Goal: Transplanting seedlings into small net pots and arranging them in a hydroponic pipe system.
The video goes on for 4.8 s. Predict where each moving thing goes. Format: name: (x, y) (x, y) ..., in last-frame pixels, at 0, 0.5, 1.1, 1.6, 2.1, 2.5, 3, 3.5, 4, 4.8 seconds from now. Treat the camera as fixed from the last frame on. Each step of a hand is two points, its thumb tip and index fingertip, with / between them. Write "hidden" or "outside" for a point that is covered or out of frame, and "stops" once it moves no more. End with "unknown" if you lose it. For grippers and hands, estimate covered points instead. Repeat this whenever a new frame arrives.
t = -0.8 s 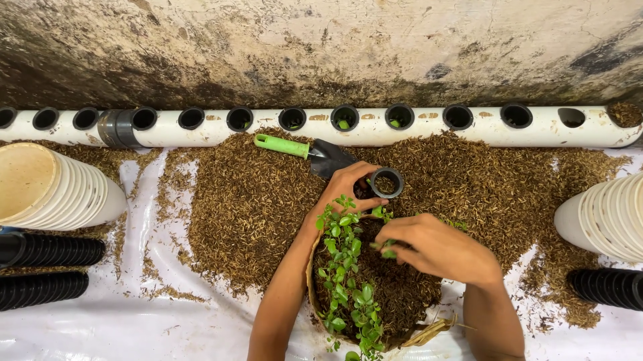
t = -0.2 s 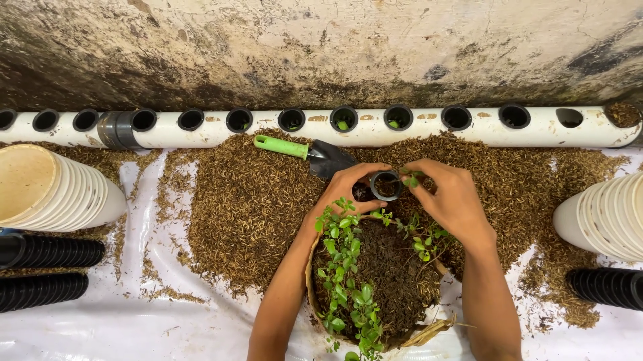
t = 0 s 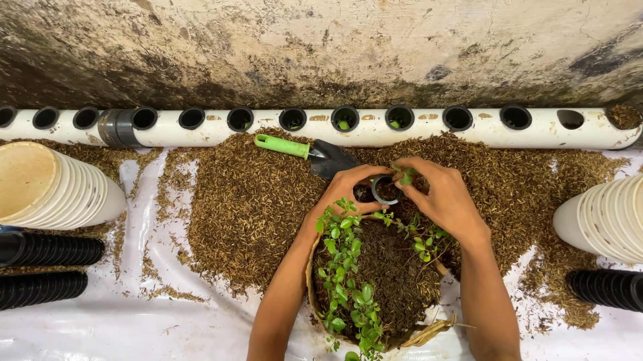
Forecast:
small green seedling: (404, 176) (400, 174) (397, 176) (395, 168) (393, 166) (386, 160) (381, 157) (378, 154) (382, 157) (382, 160)
right hand: (406, 188)/(396, 164) (400, 190)/(397, 162) (400, 190)/(398, 164) (400, 186)/(408, 139) (399, 186)/(407, 142) (415, 173)/(425, 138) (466, 175)/(479, 166) (437, 179)/(433, 168) (416, 179)/(403, 166) (411, 183)/(397, 180)

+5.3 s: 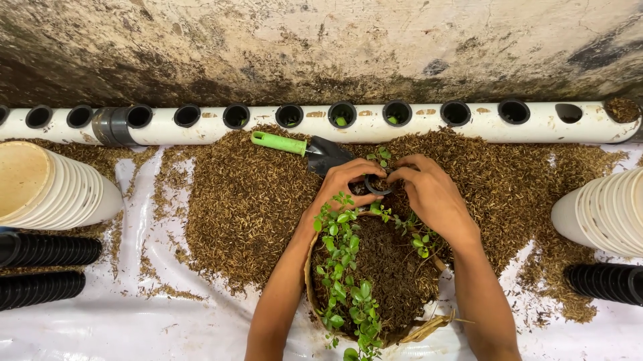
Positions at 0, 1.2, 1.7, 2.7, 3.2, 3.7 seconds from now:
left hand: (382, 193)/(386, 171) (381, 192)/(386, 170) (383, 192)/(386, 168) (382, 195)/(384, 171) (383, 192)/(374, 163) (383, 193)/(386, 164)
right hand: (413, 185)/(391, 181) (420, 180)/(418, 169) (408, 180)/(402, 172) (414, 188)/(385, 181) (430, 162)/(415, 143) (414, 182)/(409, 170)

